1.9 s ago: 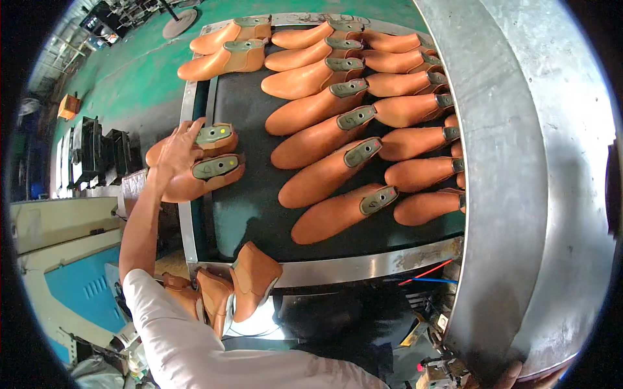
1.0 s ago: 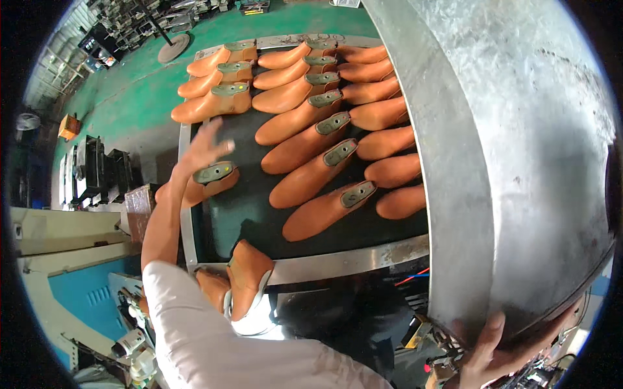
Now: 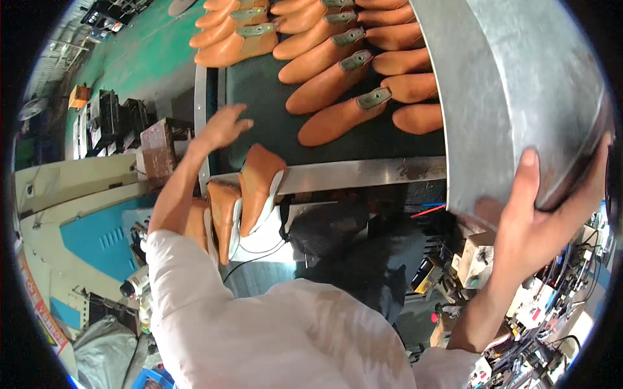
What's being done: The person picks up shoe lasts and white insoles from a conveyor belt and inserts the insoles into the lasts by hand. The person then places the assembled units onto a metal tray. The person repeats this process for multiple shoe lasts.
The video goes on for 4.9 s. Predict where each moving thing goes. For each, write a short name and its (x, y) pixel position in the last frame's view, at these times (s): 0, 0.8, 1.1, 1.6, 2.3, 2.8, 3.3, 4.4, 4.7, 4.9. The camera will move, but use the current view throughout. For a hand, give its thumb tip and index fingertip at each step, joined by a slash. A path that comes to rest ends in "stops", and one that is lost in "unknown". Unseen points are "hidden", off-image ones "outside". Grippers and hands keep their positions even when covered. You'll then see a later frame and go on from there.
tan shoe on last: (260, 185) (268, 154) (245, 83) (242, 72) (237, 71) stops
tan shoe on last: (224, 216) (224, 216) (224, 216) (224, 216) (227, 210) (257, 205) (267, 188) (243, 95) stops
tan shoe on last: hidden hidden hidden hidden (200, 233) (221, 226) (222, 243) (222, 243) (221, 247) (223, 235)
left hand: (248, 124)/(242, 105) (272, 136)/(268, 120) (252, 81)/(253, 56) (239, 68)/(247, 46) (239, 221)/(218, 204) (254, 210)/(237, 200) (275, 196)/(264, 176) (204, 194)/(196, 185) (226, 219)/(207, 214) (229, 211)/(212, 204)
right hand: (541, 147)/(602, 131) (537, 150)/(601, 129) (541, 158)/(604, 133) (541, 159)/(600, 132) (541, 132)/(600, 116) (541, 129)/(599, 113) (542, 137)/(600, 120) (548, 137)/(600, 122) (547, 127)/(598, 111) (547, 129)/(600, 113)

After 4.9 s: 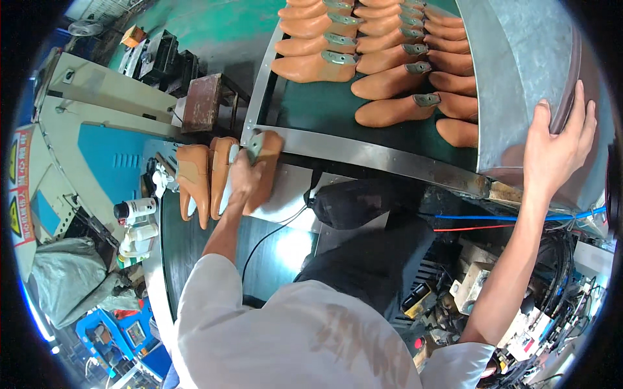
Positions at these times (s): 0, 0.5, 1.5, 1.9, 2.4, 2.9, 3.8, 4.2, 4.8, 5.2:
tan shoe on last: (314, 45) (314, 45) (314, 45) (314, 45) (314, 45) (314, 45) (325, 34) (320, 45) stops
tan shoe on last: (260, 170) (309, 91) stops
left hand: (264, 164)/(249, 152) (318, 95)/(324, 81) (297, 130)/(296, 118) (299, 136)/(299, 125) (294, 129)/(294, 119) (268, 51)/(263, 53) (348, 32)/(352, 32) (330, 53)/(343, 39) (318, 71)/(327, 52) (315, 67)/(326, 48)
right hand: (549, 98)/(577, 77) (545, 103)/(576, 79) (547, 109)/(578, 82) (555, 129)/(584, 105) (559, 116)/(583, 97) (557, 119)/(585, 97) (556, 120)/(583, 93) (557, 121)/(586, 97) (556, 114)/(582, 92) (549, 107)/(575, 85)

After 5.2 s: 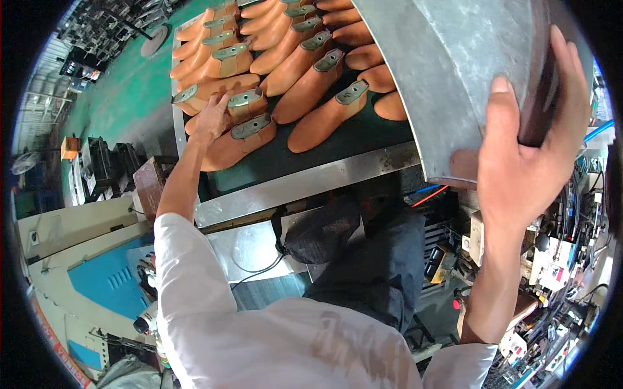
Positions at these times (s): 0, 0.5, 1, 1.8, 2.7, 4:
tan shoe on last: (237, 144) (236, 140) (206, 154) (233, 136) hidden hidden
left hand: (225, 114)/(227, 90) (243, 143)/(243, 117) (202, 141)/(186, 143) (216, 149)/(205, 124) (411, 248)/(418, 238) (423, 299)/(426, 297)
right hand: (510, 80)/(548, 33) (507, 84)/(543, 49) (501, 93)/(534, 62) (497, 96)/(526, 70) (483, 186)/(513, 167) (290, 341)/(283, 351)

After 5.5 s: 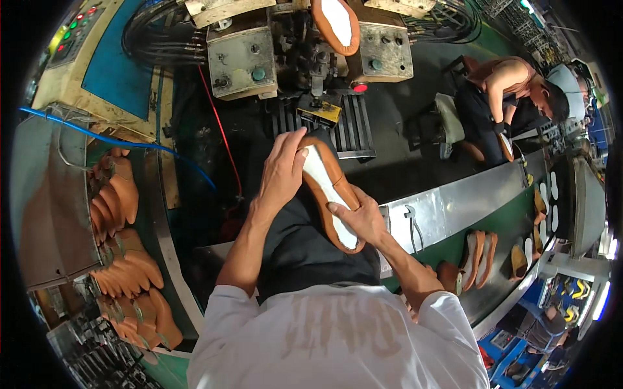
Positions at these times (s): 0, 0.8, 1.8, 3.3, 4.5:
tan lasted shoe with white insole: (329, 194) (309, 189) (329, 187) (236, 174) (273, 158)
tan lasted shoe with white insole: (336, 23) (336, 23) (336, 23) (334, 0) outside
left hand: (304, 145)/(304, 136) (295, 155)/(313, 141) (305, 143)/(313, 145) (209, 171)/(246, 169) (251, 148)/(282, 155)
right hand: (330, 207)/(342, 188) (329, 224)/(345, 180) (332, 236)/(328, 197) (329, 31)/(333, 6) outside

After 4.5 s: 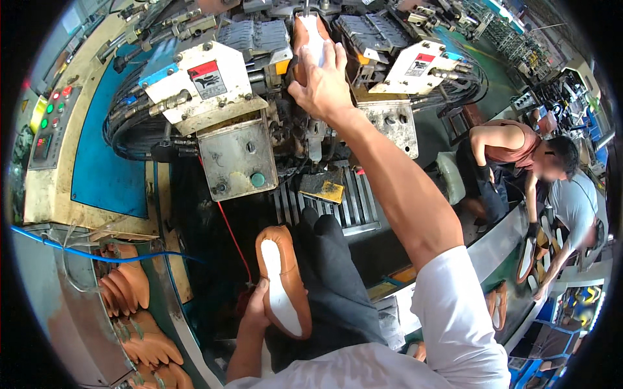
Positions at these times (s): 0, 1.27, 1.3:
tan lasted shoe with white insole: (282, 282) (197, 388) (201, 388)
left hand: (260, 278)/(290, 273) (206, 384)/outside (206, 381)/outside
right hand: (292, 84)/(306, 48) (340, 205)/(334, 194) (341, 203)/(335, 193)

